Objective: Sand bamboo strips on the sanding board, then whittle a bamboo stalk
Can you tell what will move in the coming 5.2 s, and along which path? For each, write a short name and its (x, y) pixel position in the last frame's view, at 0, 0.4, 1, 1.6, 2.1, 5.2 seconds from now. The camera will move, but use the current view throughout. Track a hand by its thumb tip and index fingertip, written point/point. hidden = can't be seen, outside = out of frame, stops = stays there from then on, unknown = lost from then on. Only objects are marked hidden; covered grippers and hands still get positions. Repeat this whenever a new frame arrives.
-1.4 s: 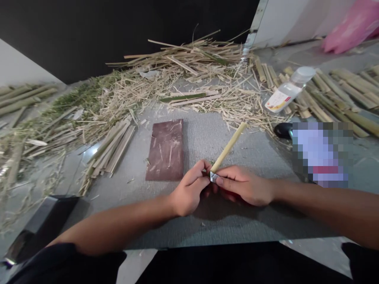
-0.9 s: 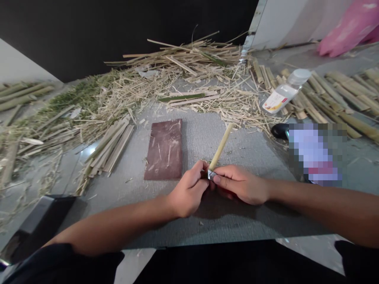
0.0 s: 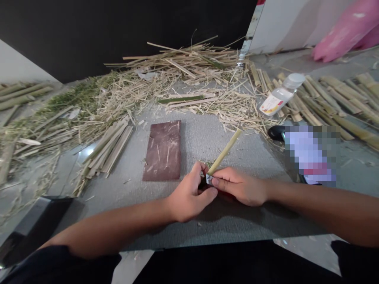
thin green bamboo strip: (219, 159) (222, 159) (219, 158) (220, 158) (219, 157) (214, 172)
red utility knife: (226, 192) (230, 196) (230, 196) (230, 196) (230, 195) (235, 190)
left hand: (216, 190)/(208, 180) (222, 187)/(208, 179) (221, 185)/(209, 180) (221, 185)/(208, 178) (220, 182)/(206, 177) (150, 206)/(160, 180)
right hand: (208, 185)/(223, 194) (210, 183)/(222, 193) (208, 183)/(221, 193) (209, 181)/(222, 193) (207, 182)/(221, 193) (213, 163)/(214, 171)

